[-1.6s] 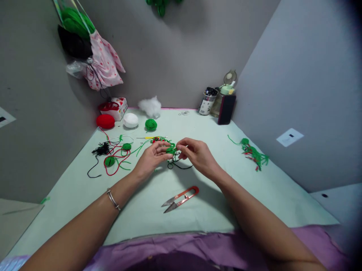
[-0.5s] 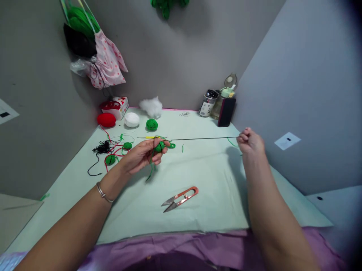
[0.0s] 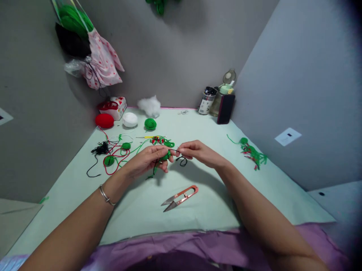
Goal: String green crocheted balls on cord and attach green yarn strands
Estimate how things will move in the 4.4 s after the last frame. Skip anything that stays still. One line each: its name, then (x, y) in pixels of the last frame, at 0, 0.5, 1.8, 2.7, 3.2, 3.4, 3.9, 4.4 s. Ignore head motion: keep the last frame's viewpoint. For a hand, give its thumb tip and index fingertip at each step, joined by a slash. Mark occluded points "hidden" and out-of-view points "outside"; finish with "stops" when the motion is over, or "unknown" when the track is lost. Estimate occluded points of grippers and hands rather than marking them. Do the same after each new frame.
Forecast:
green crocheted ball: (166, 156) (165, 152) (167, 151) (166, 151) (166, 151) (166, 149) stops
black cord with needle: (182, 160) (201, 148) (189, 157) (187, 158) (185, 159) (184, 157) (180, 157) (179, 158)
left hand: (170, 151)/(176, 156) (171, 158)/(176, 148) (166, 147)/(175, 145) (166, 147)/(173, 147) (166, 145)/(174, 145) (166, 145)/(173, 143) (166, 147)/(170, 142) (167, 149)/(169, 143)
right hand: (177, 151)/(176, 160) (203, 128)/(199, 130) (185, 140)/(185, 144) (180, 145)/(182, 148) (178, 146)/(178, 150) (179, 146)/(178, 149) (178, 150)/(173, 151) (177, 151)/(173, 153)

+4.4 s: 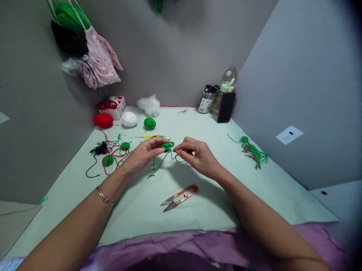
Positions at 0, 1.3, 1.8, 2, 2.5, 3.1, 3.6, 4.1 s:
green crocheted ball: (166, 148) (167, 148) (167, 147) (169, 149) (169, 149) (175, 160) (164, 152) (167, 154)
black cord with needle: (178, 157) (179, 159) (182, 159) (180, 161) (180, 164) (183, 162) (201, 141) (181, 164)
left hand: (166, 149)/(169, 142) (170, 153)/(167, 144) (169, 153)/(166, 136) (171, 154)/(167, 140) (172, 155)/(169, 142) (177, 161)/(177, 155) (166, 148)/(168, 149) (168, 148)/(169, 151)
right hand: (177, 151)/(173, 153) (176, 151)/(174, 154) (177, 152)/(173, 152) (175, 152)/(176, 154) (174, 152)/(176, 149) (184, 139)/(185, 140) (235, 113)/(243, 125) (177, 153)/(174, 161)

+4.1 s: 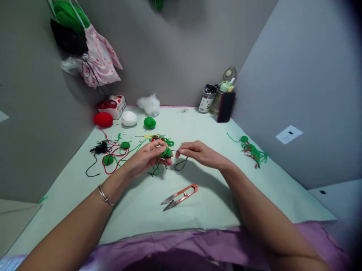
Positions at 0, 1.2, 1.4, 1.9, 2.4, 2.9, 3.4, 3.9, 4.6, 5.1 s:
green crocheted ball: (167, 154) (165, 146) (165, 146) (165, 147) (167, 149) (166, 148) (169, 152) (173, 158) (170, 159) (165, 153)
black cord with needle: (181, 163) (178, 154) (179, 155) (178, 156) (176, 157) (172, 160) (170, 163) (185, 154) (196, 152) (182, 158)
left hand: (168, 148)/(169, 150) (165, 148)/(167, 142) (165, 148)/(167, 142) (167, 152)/(166, 143) (169, 155)/(166, 145) (171, 151)/(168, 146) (174, 156)/(172, 149) (177, 161)/(174, 157) (171, 156)/(177, 159) (167, 149)/(172, 153)
right hand: (177, 152)/(174, 160) (180, 145)/(179, 147) (181, 146)/(178, 149) (180, 147)/(176, 150) (172, 149)/(174, 151) (171, 151)/(173, 152) (173, 152)/(174, 152) (183, 138)/(186, 141) (218, 116)/(219, 122) (184, 143)/(185, 153)

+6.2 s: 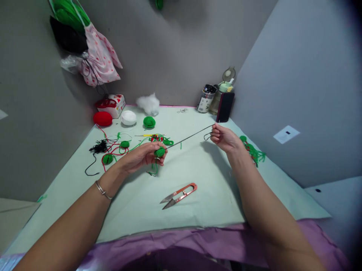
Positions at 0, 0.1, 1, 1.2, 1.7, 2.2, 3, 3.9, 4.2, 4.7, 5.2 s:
green crocheted ball: (160, 153) (159, 153) (157, 148) (157, 147) (160, 147) (162, 151) (165, 153) (163, 153) (163, 166) stops
black cord with needle: (193, 135) (194, 135) (205, 139) (205, 139) (205, 139) (205, 139) (205, 139) (196, 145) (194, 145) (199, 140) (198, 123)
orange thread snips: (179, 195) (179, 195) (179, 195) (173, 191) (178, 148) (173, 152) (174, 153) (180, 179) stops
left hand: (162, 148)/(166, 151) (161, 148)/(164, 152) (158, 144)/(165, 144) (158, 143)/(164, 141) (160, 148)/(165, 139) (164, 153)/(170, 142) (166, 156)/(173, 144) (164, 154)/(170, 143) (163, 147)/(168, 144) (143, 130)/(140, 130) (120, 122)/(117, 123)
right hand: (212, 123)/(215, 128) (213, 123)/(216, 129) (184, 191)/(181, 180) (178, 196)/(176, 192) (178, 152)/(173, 155) (172, 151)/(172, 160) (173, 153)/(175, 162) (203, 134)/(200, 135) (205, 137)/(202, 140) (211, 124)/(212, 126) (242, 118)/(245, 122)

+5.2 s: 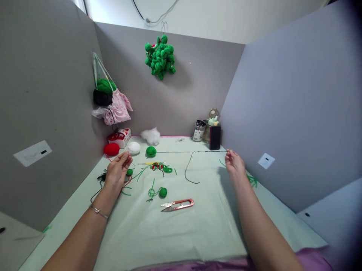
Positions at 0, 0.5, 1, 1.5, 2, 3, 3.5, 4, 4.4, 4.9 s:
green crocheted ball: (163, 193) (163, 193) (163, 193) (163, 193) (163, 193) (163, 193) (163, 193) (149, 168) (143, 169) (137, 170)
black cord with needle: (191, 153) (196, 153) (192, 167) (182, 174) (185, 171) (179, 180) (185, 174) (197, 172) (197, 173) (194, 171)
green crocheted ball: (234, 166) (234, 166) (234, 166) (234, 166) (234, 166) (234, 166) (234, 166) (234, 166) (229, 164) (173, 179)
left hand: (129, 153)/(127, 154) (129, 152)/(126, 154) (150, 160)/(148, 158) (165, 173)/(165, 174) (164, 169)/(165, 170) (164, 171)/(156, 171) (168, 184)/(169, 180) (148, 173)/(155, 166) (141, 165)/(142, 156) (172, 184)/(173, 175)
right hand: (228, 148)/(232, 151) (235, 149)/(239, 152) (217, 146)/(218, 147) (170, 178)/(169, 185) (166, 183)/(164, 188) (171, 175)/(172, 183) (196, 154)/(190, 157) (235, 161)/(234, 161) (231, 160)/(228, 159) (172, 170)/(170, 178)

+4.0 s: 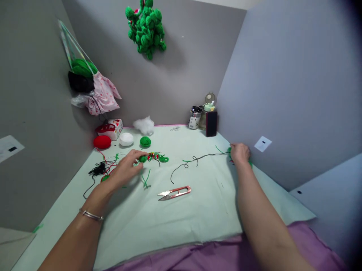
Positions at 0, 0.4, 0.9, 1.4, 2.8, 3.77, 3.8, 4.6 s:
green crocheted ball: (143, 159) (137, 160) (130, 162) stops
black cord with needle: (193, 160) (193, 160) (191, 159) (176, 175) (192, 160) (172, 174) stops
green crocheted ball: (230, 151) (226, 150) (167, 168) (166, 167) (167, 166) (171, 159) (170, 160) (164, 161)
short green yarn strand: hidden hidden hidden hidden (75, 134) (214, 160) stops
left hand: (142, 164)/(150, 156) (134, 156)/(135, 147) (168, 173)/(168, 164) (166, 171)/(166, 165) (81, 135)/(74, 141) (166, 158)/(163, 158) (167, 160)/(164, 159) (165, 161)/(165, 156)
right hand: (231, 146)/(231, 145) (227, 145)/(225, 144) (167, 159)/(166, 167) (167, 159)/(165, 166) (165, 161)/(161, 165) (170, 155)/(166, 158) (170, 156)/(166, 159) (174, 151)/(168, 152)

